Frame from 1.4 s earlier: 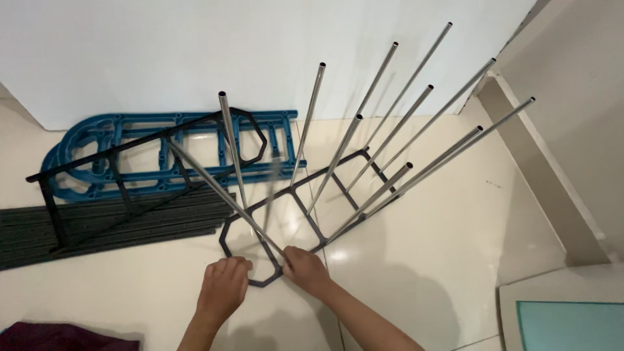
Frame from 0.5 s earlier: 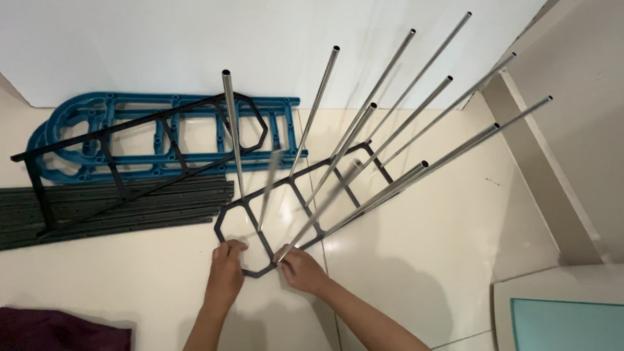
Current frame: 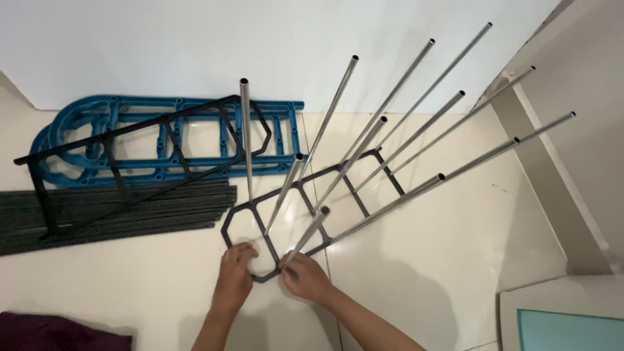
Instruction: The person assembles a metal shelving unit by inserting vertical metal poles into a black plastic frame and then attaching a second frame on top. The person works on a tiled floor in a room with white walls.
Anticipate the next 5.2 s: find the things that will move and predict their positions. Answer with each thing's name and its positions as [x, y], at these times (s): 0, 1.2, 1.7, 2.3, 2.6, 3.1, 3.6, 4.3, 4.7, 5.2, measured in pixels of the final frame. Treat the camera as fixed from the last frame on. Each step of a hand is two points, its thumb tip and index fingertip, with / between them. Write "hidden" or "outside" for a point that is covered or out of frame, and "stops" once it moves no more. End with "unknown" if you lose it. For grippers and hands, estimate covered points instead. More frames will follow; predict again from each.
black plastic frame with upright metal poles: [312, 212] [327, 207] stops
left hand: [239, 270]/[254, 254] [250, 235]/[256, 224] [249, 242]/[253, 231] [290, 241]/[285, 222] [295, 231]/[296, 225] [294, 241]/[301, 234] [295, 242]/[298, 235] stops
right hand: [286, 273]/[281, 268] [288, 249]/[286, 244] [288, 249]/[284, 245] [289, 250]/[286, 245] [287, 248]/[286, 243] [283, 254]/[284, 251] [281, 256]/[282, 249] [283, 248]/[285, 245] [278, 253]/[282, 245] [278, 252]/[281, 248]

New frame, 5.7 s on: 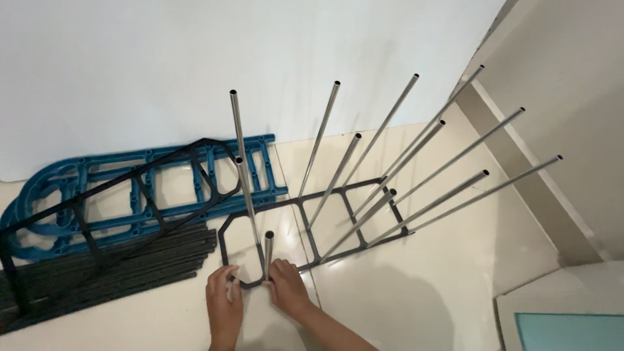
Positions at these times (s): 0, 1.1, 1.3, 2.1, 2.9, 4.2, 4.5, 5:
left hand: [238, 279]/[235, 265] [253, 243]/[257, 239] [254, 243]/[256, 238] [255, 245]/[258, 240] [246, 196]/[235, 179] [252, 193]/[251, 188] [249, 193]/[251, 189] [223, 253]/[218, 240]
right hand: [265, 284]/[270, 278] [275, 270]/[267, 265] [260, 261]/[256, 240] [258, 253]/[256, 244] [256, 222]/[254, 212] [252, 218]/[252, 214] [255, 221]/[251, 212] [284, 260]/[274, 255]

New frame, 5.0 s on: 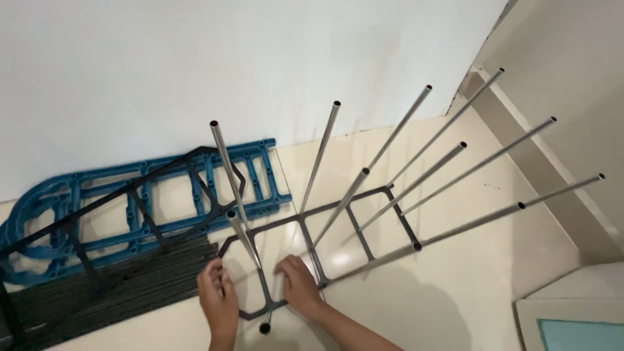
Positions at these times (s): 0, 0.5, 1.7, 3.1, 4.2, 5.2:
black plastic frame with upright metal poles: [312, 249] [310, 254] [310, 257] [312, 263] [310, 272] [312, 270]
left hand: [225, 275]/[218, 262] [272, 311]/[269, 298] [268, 307]/[268, 303] [260, 328]/[249, 304] [262, 293]/[261, 284] [260, 293]/[260, 281]
right hand: [290, 279]/[279, 274] [272, 309]/[271, 301] [268, 313]/[266, 304] [267, 324]/[269, 319] [271, 339]/[270, 339] [258, 285]/[254, 282]

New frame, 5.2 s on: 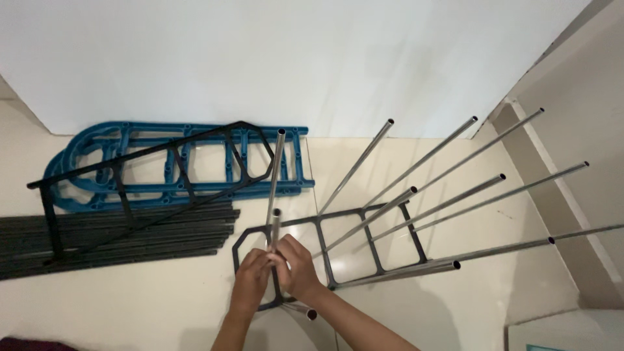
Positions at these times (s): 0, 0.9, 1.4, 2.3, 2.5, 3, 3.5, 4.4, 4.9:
black plastic frame with upright metal poles: [325, 252] [326, 252] [327, 254] [266, 277] [254, 280] [247, 283] [244, 283] [293, 245] [298, 241]
left hand: [272, 263]/[274, 253] [266, 221]/[268, 210] [266, 222]/[270, 210] [186, 257]/[191, 248] [170, 251]/[171, 242] [139, 284]/[138, 278] outside/[186, 347] [309, 284]/[312, 269] [311, 275]/[314, 264]
right hand: [275, 253]/[272, 250] [268, 205]/[268, 206] [272, 212]/[271, 206] [246, 315]/[235, 307] [253, 349]/[234, 349] [267, 337]/[262, 336] [251, 308]/[256, 303] [312, 267]/[315, 268] [317, 263]/[320, 266]

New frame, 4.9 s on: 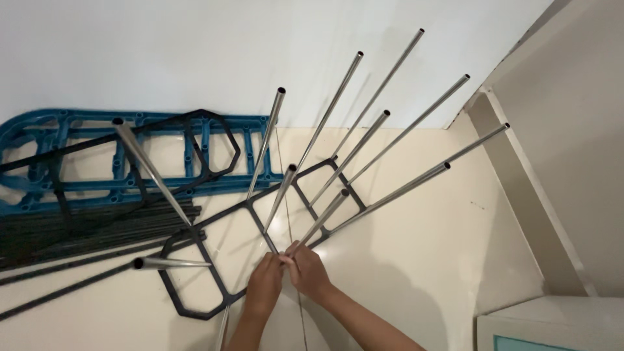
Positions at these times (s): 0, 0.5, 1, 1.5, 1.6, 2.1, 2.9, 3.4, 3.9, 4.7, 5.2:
black plastic frame with upright metal poles: [265, 233] [266, 228] [265, 233] [269, 233] [268, 233] [275, 231] [272, 233] [283, 236] [284, 235] stops
long dark rod: [88, 281] [88, 281] [88, 281] [88, 281] [88, 281] [88, 281] [88, 281] [68, 281] [74, 275] [67, 266] [67, 266]
long dark rod: [88, 260] [88, 260] [88, 260] [88, 260] [88, 260] [88, 260] [88, 260] [70, 272] [75, 269] [67, 256] [67, 256]
left hand: [279, 268]/[282, 257] [283, 265]/[286, 251] [266, 240]/[264, 230] [265, 238]/[270, 225] [267, 237]/[272, 225] [286, 250]/[279, 228] [157, 299]/[159, 291] [151, 267]/[157, 252] [131, 263]/[134, 252] [204, 247]/[208, 242] [209, 224]/[197, 214]
right hand: [284, 255]/[288, 258] [290, 260]/[288, 255] [265, 230]/[262, 220] [275, 220]/[274, 218] [279, 217]/[278, 217] [293, 213]/[294, 214] [286, 213]/[286, 214] [301, 215]/[302, 218] [300, 217]/[302, 220] [267, 184]/[262, 166] [270, 176]/[269, 175]

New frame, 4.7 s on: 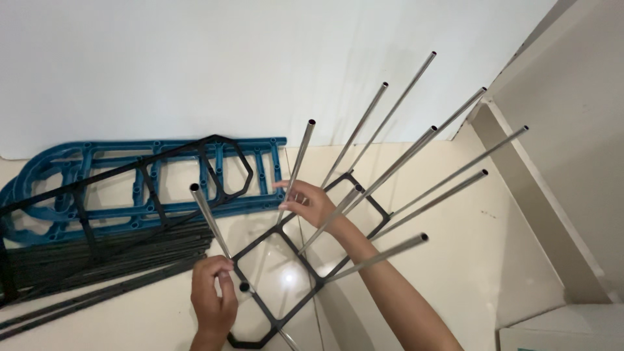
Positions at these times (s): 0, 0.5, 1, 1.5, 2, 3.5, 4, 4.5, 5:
black plastic frame with upright metal poles: [298, 253] [299, 252] [299, 254] [306, 256] [310, 259] [327, 247] [323, 246] stops
left hand: [224, 271]/[228, 267] [228, 248]/[216, 239] [220, 265]/[205, 250] [259, 292]/[252, 273] [256, 286]/[258, 281] [218, 297]/[215, 289] [362, 303]/[366, 296] [368, 279]/[368, 264] [368, 277]/[369, 267]
right hand: [282, 207]/[276, 189] [285, 198]/[284, 198] [282, 196]/[283, 195] [324, 215]/[310, 203] [411, 258]/[401, 256] [400, 246]/[401, 247] [399, 253]/[399, 251] [399, 251]/[401, 250] [399, 262]/[401, 263]

